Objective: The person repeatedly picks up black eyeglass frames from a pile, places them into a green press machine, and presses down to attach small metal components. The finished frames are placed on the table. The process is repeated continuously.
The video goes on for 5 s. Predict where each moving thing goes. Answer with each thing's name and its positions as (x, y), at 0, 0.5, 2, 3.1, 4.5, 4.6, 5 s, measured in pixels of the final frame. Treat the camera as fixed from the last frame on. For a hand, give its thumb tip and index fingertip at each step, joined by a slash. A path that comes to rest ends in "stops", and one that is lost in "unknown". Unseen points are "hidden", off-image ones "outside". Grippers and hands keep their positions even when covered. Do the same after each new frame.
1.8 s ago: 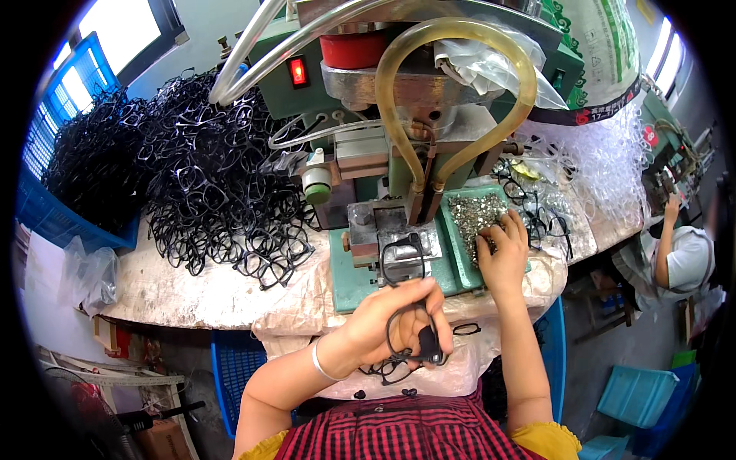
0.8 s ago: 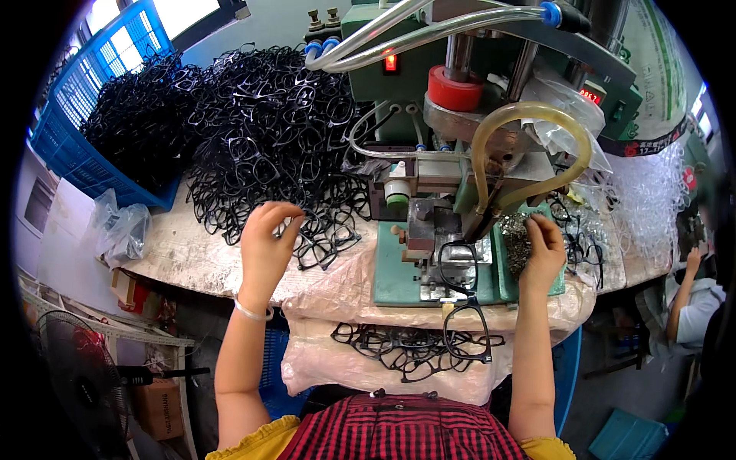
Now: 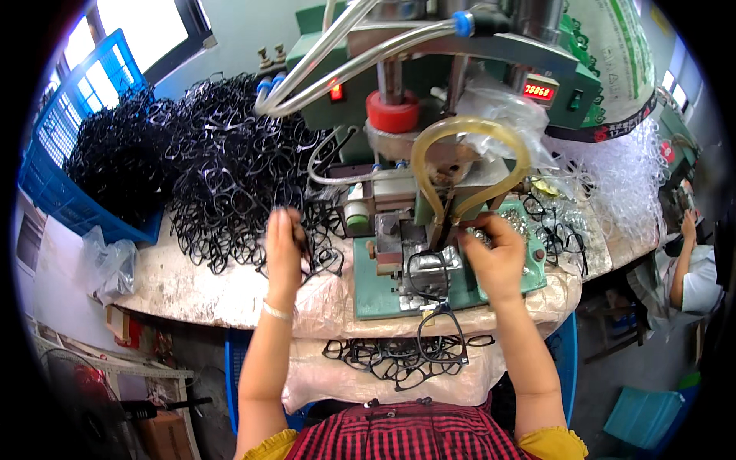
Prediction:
black eyeglass frame: (299, 244) (288, 239) (427, 306) (427, 306) hidden hidden hidden
black eyeglass frame: hidden hidden hidden (302, 247) (433, 308) stops
left hand: (279, 216)/(291, 220) (279, 227)/(312, 224) (343, 210)/(334, 203) (317, 245)/(319, 230) (269, 273)/(271, 265) (271, 270)/(275, 260) (262, 231)/(268, 233)
right hand: (462, 239)/(463, 231) (436, 245)/(456, 208) (501, 238)/(502, 231) (443, 247)/(460, 215) (506, 236)/(508, 230) (500, 234)/(503, 229) (520, 276)/(522, 269)

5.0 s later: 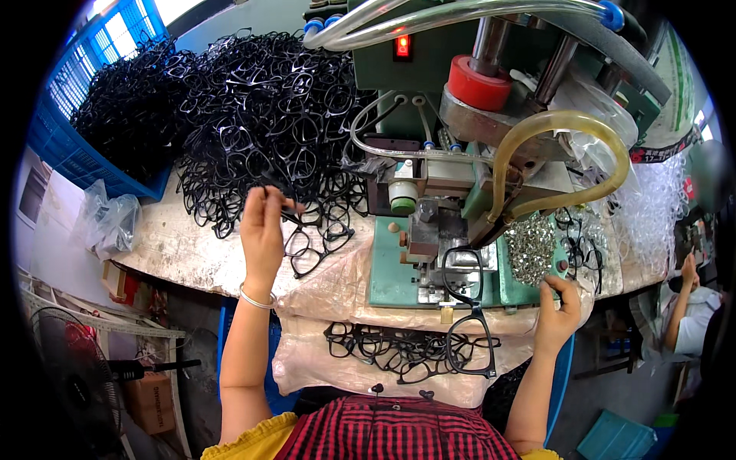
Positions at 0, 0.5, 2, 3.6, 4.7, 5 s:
black eyeglass frame: (274, 202) (320, 245) (465, 303) hidden hidden hidden
black eyeglass frame: hidden hidden hidden (369, 252) (468, 308) (468, 308)
left hand: (280, 194)/(286, 197) (318, 215)/(334, 229) (382, 222)/(357, 196) (378, 237)/(403, 250) (318, 236)/(311, 227) (313, 239)/(310, 230)
right hand: (544, 285)/(547, 278) (485, 239)/(506, 216) (547, 245)/(550, 237) (487, 266)/(511, 222) (540, 250)/(540, 242) (532, 245)/(534, 239)

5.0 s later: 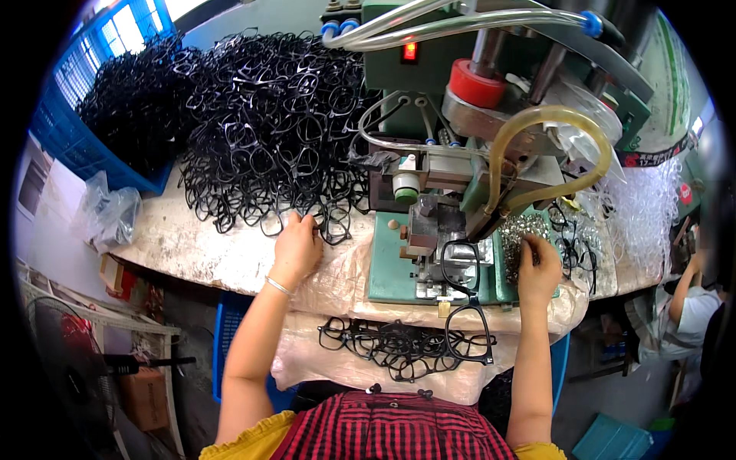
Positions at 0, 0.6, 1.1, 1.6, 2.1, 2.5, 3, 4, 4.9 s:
black eyeglass frame: hidden (307, 219) (351, 243) (461, 304) (455, 300) (468, 304) (468, 304) hidden hidden
black eyeglass frame: hidden hidden hidden hidden hidden hidden hidden (312, 223) (463, 305)
left hand: (314, 239)/(311, 231) (310, 213)/(322, 215) (357, 218)/(374, 217) (461, 281)/(469, 309) (457, 278)/(469, 293) (369, 178)/(353, 150) (310, 188)/(303, 179) (390, 227)/(388, 213) (360, 226)/(354, 202)
right hand: (528, 247)/(530, 241) (518, 253)/(521, 244) (479, 243)/(504, 219) (524, 256)/(530, 247) (509, 248)/(512, 239) (536, 245)/(537, 239) (546, 283)/(548, 276) (478, 253)/(495, 218) (558, 259)/(555, 251)

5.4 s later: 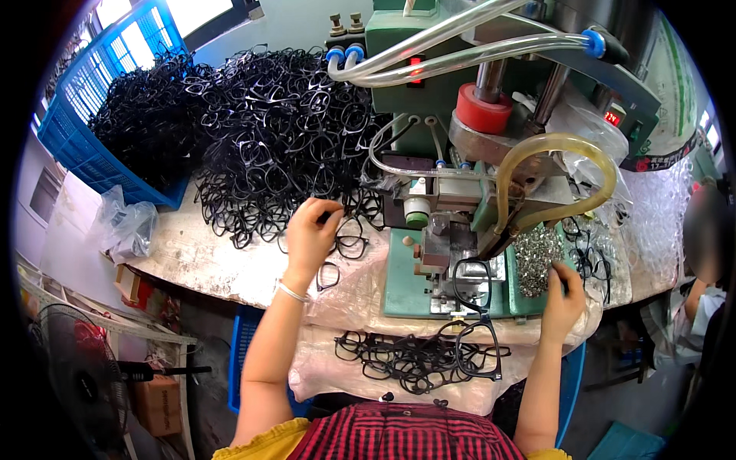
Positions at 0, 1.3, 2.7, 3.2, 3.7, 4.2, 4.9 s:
black eyeglass frame: hidden (470, 301) (474, 316) (474, 316) hidden hidden hidden
black eyeglass frame: hidden hidden (262, 248) (328, 245) (449, 267) (472, 297) (473, 316)
left hand: (345, 216)/(339, 208) (452, 327)/(475, 322) (277, 236)/(281, 239) (316, 230)/(333, 237) (463, 326)/(439, 306) (496, 375)/(482, 351) (395, 211)/(382, 197)
right hand: (552, 275)/(556, 267) (534, 268)/(540, 257) (564, 304)/(567, 297) (496, 255)/(508, 235) (497, 271)/(511, 225) (541, 262)/(547, 259) (536, 257)/(538, 251)

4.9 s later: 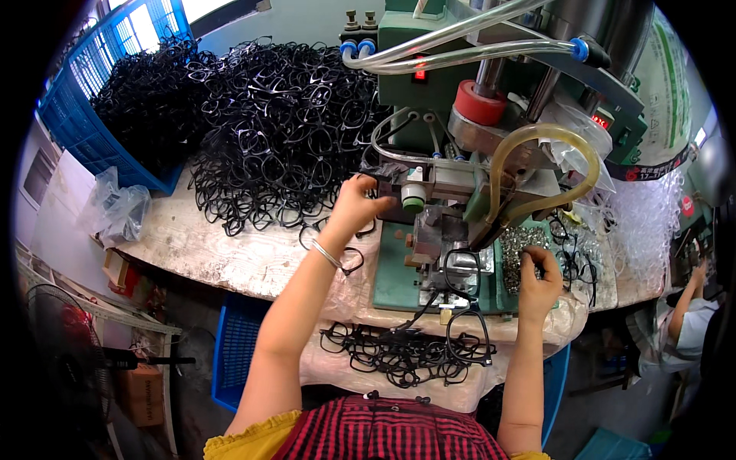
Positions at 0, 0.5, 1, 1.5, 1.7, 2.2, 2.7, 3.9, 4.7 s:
black eyeglass frame: (333, 250) (330, 261) (332, 256) (433, 261) (416, 258) (425, 196) (413, 193) (456, 291) (372, 233)
left hand: (391, 205)/(378, 191) (334, 253)/(324, 253) (328, 247)/(327, 246) (425, 262)/(424, 255) (401, 271)/(395, 251) (405, 209)/(409, 192) (411, 205)/(411, 189) (442, 299)/(445, 297) (348, 232)/(353, 219)
right hand: (526, 258)/(528, 252) (535, 284)/(538, 277) (485, 247)/(504, 228) (478, 255)/(507, 216) (477, 245)/(507, 212) (471, 246)/(506, 213) (475, 251)/(500, 221) (472, 250)/(499, 217) (473, 248)/(487, 236)

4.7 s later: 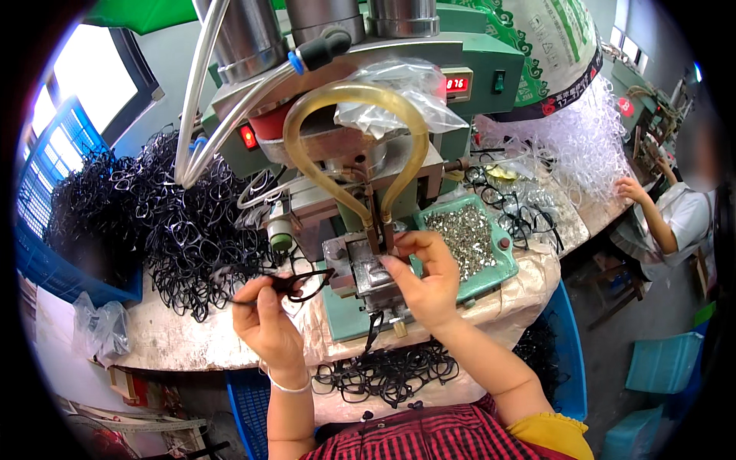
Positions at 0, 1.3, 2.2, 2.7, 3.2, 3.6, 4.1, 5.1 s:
black eyeglass frame: (282, 287) (398, 319) (398, 319) (398, 319) hidden hidden hidden hidden
black eyeglass frame: hidden hidden (280, 295) (266, 297) (389, 309) (404, 318) (394, 319) (394, 319)
black eyeglass frame: hidden hidden hidden hidden (247, 303) (247, 303) (247, 314) (273, 301)
left hand: (262, 294)/(264, 281) (320, 296)/(299, 274) (279, 282)/(276, 286) (243, 278)/(253, 285) (388, 332)/(393, 320) (397, 332)/(408, 318) (264, 322)/(256, 320) (263, 296)/(276, 296)
right hand: (388, 261)/(398, 244) (471, 245)/(473, 240) (474, 261)/(474, 254) (400, 255)/(415, 222) (444, 253)/(444, 235) (473, 244)/(475, 237) (467, 234)/(468, 226) (401, 254)/(413, 227)

